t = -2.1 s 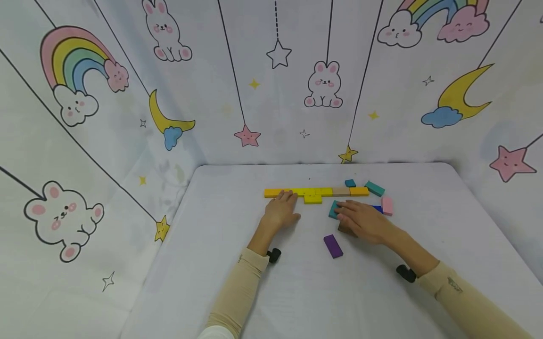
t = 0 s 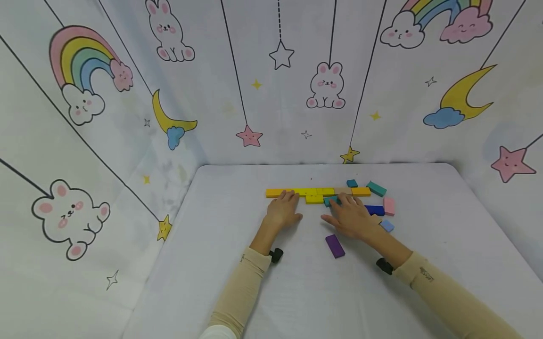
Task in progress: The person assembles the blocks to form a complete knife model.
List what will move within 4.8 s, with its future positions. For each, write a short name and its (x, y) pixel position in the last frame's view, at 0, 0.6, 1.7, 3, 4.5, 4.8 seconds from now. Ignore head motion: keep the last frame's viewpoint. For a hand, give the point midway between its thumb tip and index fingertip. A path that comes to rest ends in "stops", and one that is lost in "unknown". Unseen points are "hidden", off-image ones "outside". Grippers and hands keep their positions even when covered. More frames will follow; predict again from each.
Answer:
brown rectangular block: hidden hidden hidden (350, 228) (351, 209) (351, 207)
right hand: (328, 210) (326, 209) (326, 207) (341, 238) (344, 222) (345, 220)

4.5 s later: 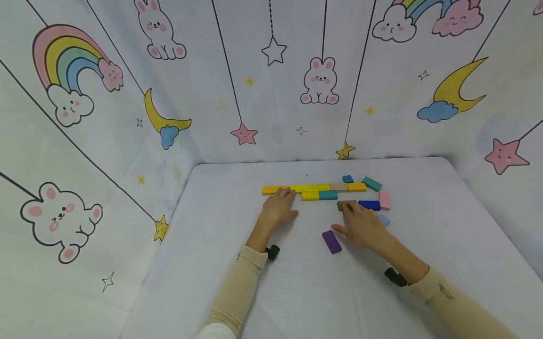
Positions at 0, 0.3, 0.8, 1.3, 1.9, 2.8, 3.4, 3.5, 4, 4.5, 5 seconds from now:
brown rectangular block: (347, 205) (347, 203) (347, 199) (347, 197) stops
right hand: (340, 218) (341, 216) (342, 212) (340, 209) (339, 206) (341, 201) (355, 206) (357, 208) (368, 215) (376, 223) (381, 236)

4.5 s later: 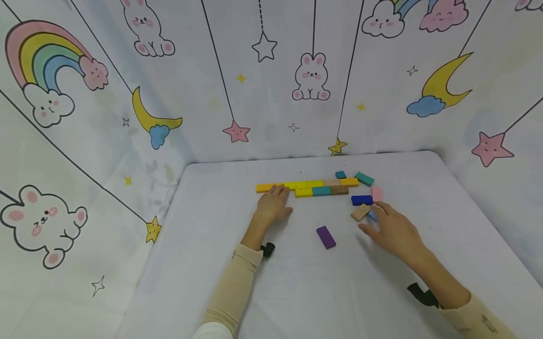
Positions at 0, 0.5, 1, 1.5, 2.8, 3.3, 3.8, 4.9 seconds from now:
small light blue block: (373, 216) (375, 215) (373, 216) (370, 221) (344, 220) (342, 212) (344, 204) (355, 197)
right hand: (369, 218) (374, 231) (373, 234) (369, 241) (347, 237) (344, 227) (345, 219) (352, 212)

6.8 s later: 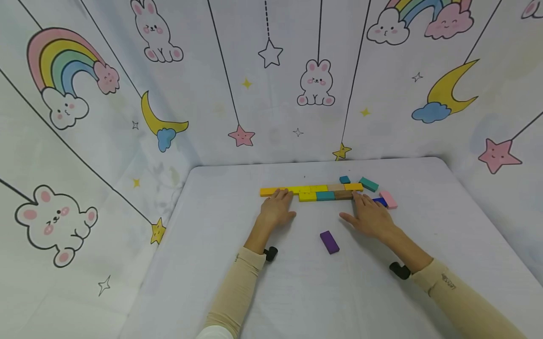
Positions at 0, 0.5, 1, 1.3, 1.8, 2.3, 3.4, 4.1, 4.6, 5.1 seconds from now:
purple rectangular block: (329, 242) (329, 242) (329, 242) (329, 242) (329, 242) (330, 241) (327, 235) (323, 228) (321, 223) (317, 218)
right hand: (350, 205) (350, 204) (349, 204) (347, 205) (340, 222) (330, 245) (326, 251) (322, 244) (318, 239) (315, 234)

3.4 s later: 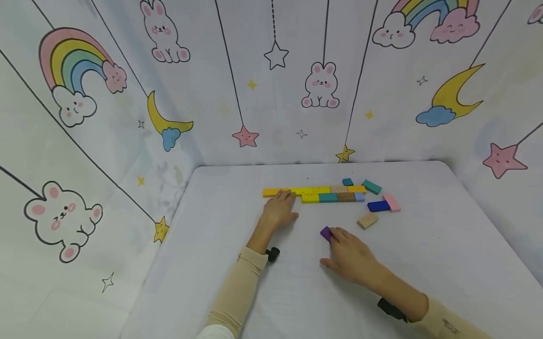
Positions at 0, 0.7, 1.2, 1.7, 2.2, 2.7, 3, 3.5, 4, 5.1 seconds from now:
purple rectangular block: (330, 236) (326, 229) (324, 225) (320, 220) (317, 214) (316, 211) (314, 210) (312, 207) stops
right hand: (329, 252) (324, 246) (321, 241) (317, 236) (314, 228) (312, 222) (311, 220) (309, 218) (309, 217) (313, 215)

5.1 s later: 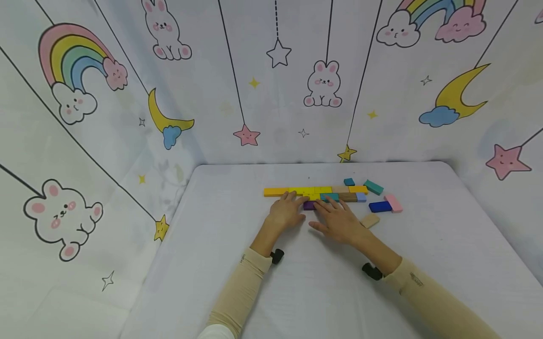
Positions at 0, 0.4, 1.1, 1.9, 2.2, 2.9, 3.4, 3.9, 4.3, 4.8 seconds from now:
light tan wooden block: (370, 220) (370, 220) (369, 221) (369, 222) (368, 221) (361, 220) (355, 218) (347, 216) (343, 214) (337, 211)
right hand: (314, 215) (332, 217) (363, 219) (373, 229) (372, 234) (363, 235) (356, 233) (348, 230) (342, 227) (336, 224)

